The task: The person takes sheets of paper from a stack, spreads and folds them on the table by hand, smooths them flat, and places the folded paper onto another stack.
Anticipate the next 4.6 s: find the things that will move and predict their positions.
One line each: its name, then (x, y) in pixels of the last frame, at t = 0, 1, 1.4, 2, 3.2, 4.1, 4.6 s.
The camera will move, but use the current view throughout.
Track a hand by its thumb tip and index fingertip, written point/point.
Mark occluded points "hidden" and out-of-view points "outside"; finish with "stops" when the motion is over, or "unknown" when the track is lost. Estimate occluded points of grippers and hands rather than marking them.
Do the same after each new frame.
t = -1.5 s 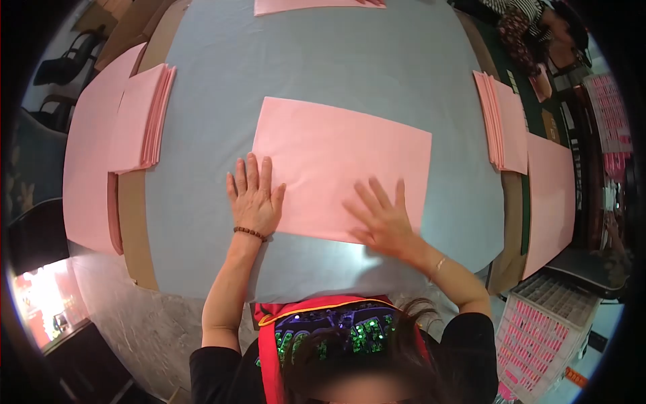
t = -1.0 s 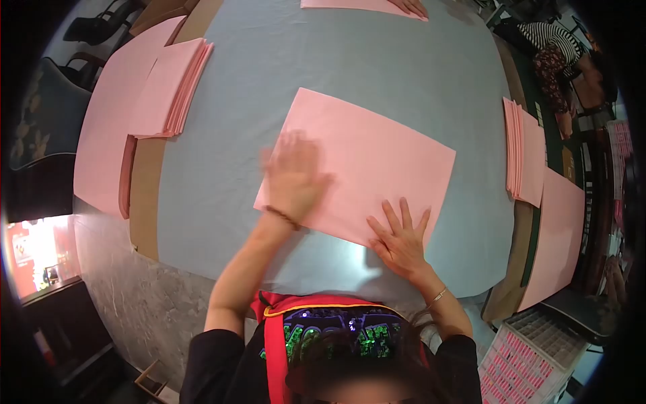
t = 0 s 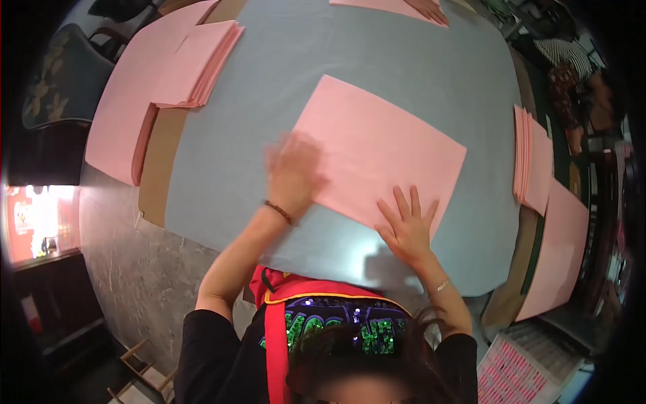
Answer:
folded pink paper sheet: (371, 158) (376, 161) (397, 170) (375, 196) (388, 174) stops
left hand: (323, 177)/(316, 145) (391, 230)/(408, 219) (366, 217)/(386, 212) (314, 231)/(339, 226) (330, 162)/(333, 145) (326, 164)/(333, 145) (322, 166)/(326, 145)
right hand: (378, 226)/(379, 202) (452, 144)/(454, 140) (465, 215)/(469, 217) (376, 236)/(371, 210) (437, 207)/(435, 198) (432, 220)/(433, 213) (431, 220)/(430, 216)

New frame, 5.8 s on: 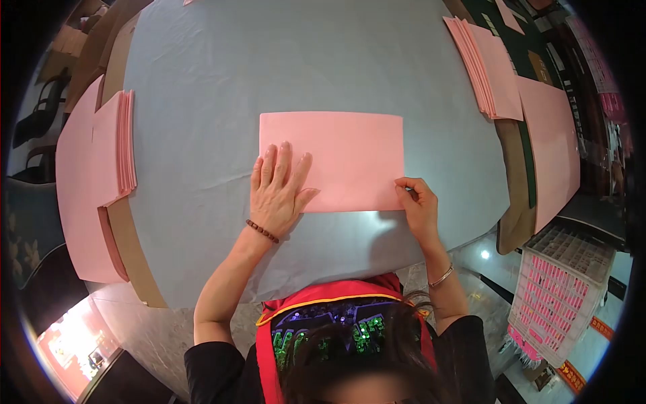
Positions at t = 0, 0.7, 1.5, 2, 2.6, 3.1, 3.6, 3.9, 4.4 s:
left hand: (315, 189)/(305, 155) (314, 189)/(303, 154) (277, 193)/(281, 164) (312, 192)/(307, 156) (325, 181)/(312, 147) (323, 182)/(312, 147) unknown
right hand: (399, 188)/(397, 183) (398, 190)/(399, 180) (311, 238)/(305, 206) (312, 239)/(307, 209) (365, 232)/(386, 197) (340, 139)/(354, 106) (327, 206)/(328, 171) (323, 210)/(325, 172) (322, 211)/(324, 172)

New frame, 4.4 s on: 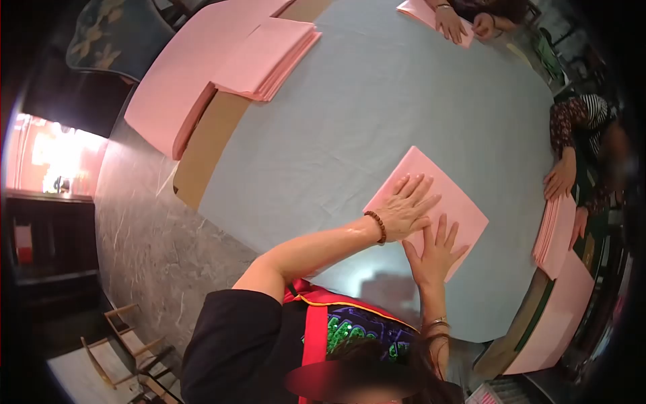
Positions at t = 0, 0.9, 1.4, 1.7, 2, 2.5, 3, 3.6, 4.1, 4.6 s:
folded pink paper sheet: (427, 213) (429, 187) (260, 46) (269, 55) (259, 57) stops
left hand: (427, 224)/(435, 196) (402, 164)/(397, 163) (233, 65)/(227, 71) (232, 72)/(215, 75) (231, 77)/(237, 80) (163, 145)/(163, 140) (168, 142)/(167, 137) (166, 144)/(163, 140) (166, 144)/(164, 140) (162, 139)/(163, 139)
right hand: (403, 244)/(425, 219) (429, 255)/(456, 239) (431, 245)/(450, 226) (426, 242)/(443, 224) (413, 226)/(428, 207) (198, 151)/(195, 146) (181, 127)/(182, 123) (179, 122)/(180, 119) (179, 123)/(179, 119) (174, 136)/(176, 133)

